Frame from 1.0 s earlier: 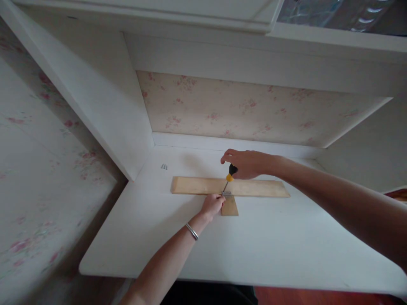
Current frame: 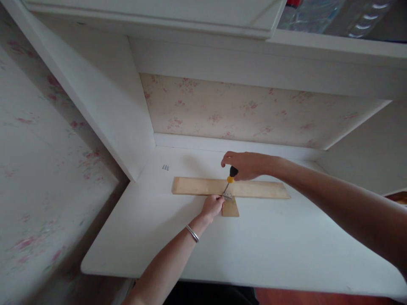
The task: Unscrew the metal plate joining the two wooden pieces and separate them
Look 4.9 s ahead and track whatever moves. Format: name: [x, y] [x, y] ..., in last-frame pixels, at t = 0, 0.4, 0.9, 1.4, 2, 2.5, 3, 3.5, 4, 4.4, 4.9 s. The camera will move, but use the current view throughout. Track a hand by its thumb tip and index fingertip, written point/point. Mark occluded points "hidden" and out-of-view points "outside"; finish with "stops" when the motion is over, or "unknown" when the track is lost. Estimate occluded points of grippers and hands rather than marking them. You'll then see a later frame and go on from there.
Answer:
right hand: [233, 178]/[223, 168] [230, 177]/[227, 165] [232, 172]/[227, 169] [235, 176]/[224, 173] [234, 179]/[227, 165] [229, 174]/[235, 168] [234, 174]/[238, 172] [237, 174]/[228, 168] [233, 180]/[227, 164] [234, 179]/[227, 166] [245, 173]/[235, 178]

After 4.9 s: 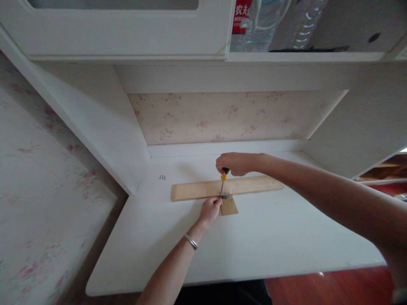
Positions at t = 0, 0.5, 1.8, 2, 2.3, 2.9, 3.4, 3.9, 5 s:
yellow and black screwdriver: [224, 177] [249, 173] [261, 206] stops
small metal plate: [225, 196] [225, 196] [226, 190] [223, 188] [211, 190] [221, 191] stops
left hand: [221, 199]/[223, 207] [220, 191]/[222, 196] [225, 188]/[220, 191] [223, 186]/[217, 189] [213, 185]/[207, 188] [221, 184]/[219, 187] [225, 187]/[223, 190] [225, 186]/[223, 190] [175, 176]/[174, 177]
right hand: [233, 169]/[225, 175] [265, 176]/[262, 173] [275, 215]/[281, 215] stops

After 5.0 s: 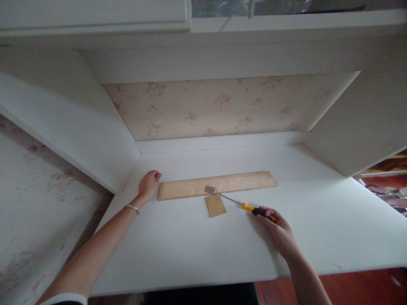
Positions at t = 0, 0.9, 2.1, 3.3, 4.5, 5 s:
yellow and black screwdriver: [247, 207] [246, 207] [247, 207] [247, 208] [244, 205] [238, 198]
long wooden plank: [218, 184] [218, 184] [218, 184] [217, 184] [181, 154] [179, 152]
left hand: [160, 174]/[159, 176] [194, 185]/[194, 183] [164, 173]/[166, 175] [195, 203]/[198, 184] [163, 161]/[168, 151] [199, 193]/[201, 184]
right hand: [260, 215]/[267, 218] [259, 215]/[267, 217] [260, 215]/[267, 216] [258, 215]/[261, 208] [255, 210]/[258, 208] unknown

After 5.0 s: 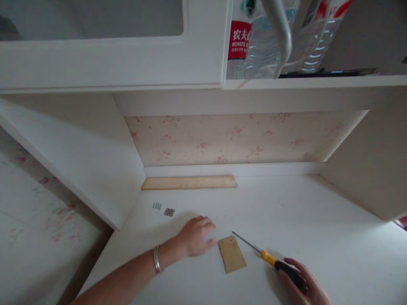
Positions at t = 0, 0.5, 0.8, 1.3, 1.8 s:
yellow and black screwdriver: [261, 247] [252, 237] [222, 216] [201, 208] [197, 208]
small square wooden piece: [231, 253] [219, 237] [189, 212] [185, 208] [184, 199]
left hand: [213, 238]/[215, 225] [219, 250]/[221, 244] [183, 225]/[191, 220] [181, 218]/[185, 212] [180, 206]/[184, 203]

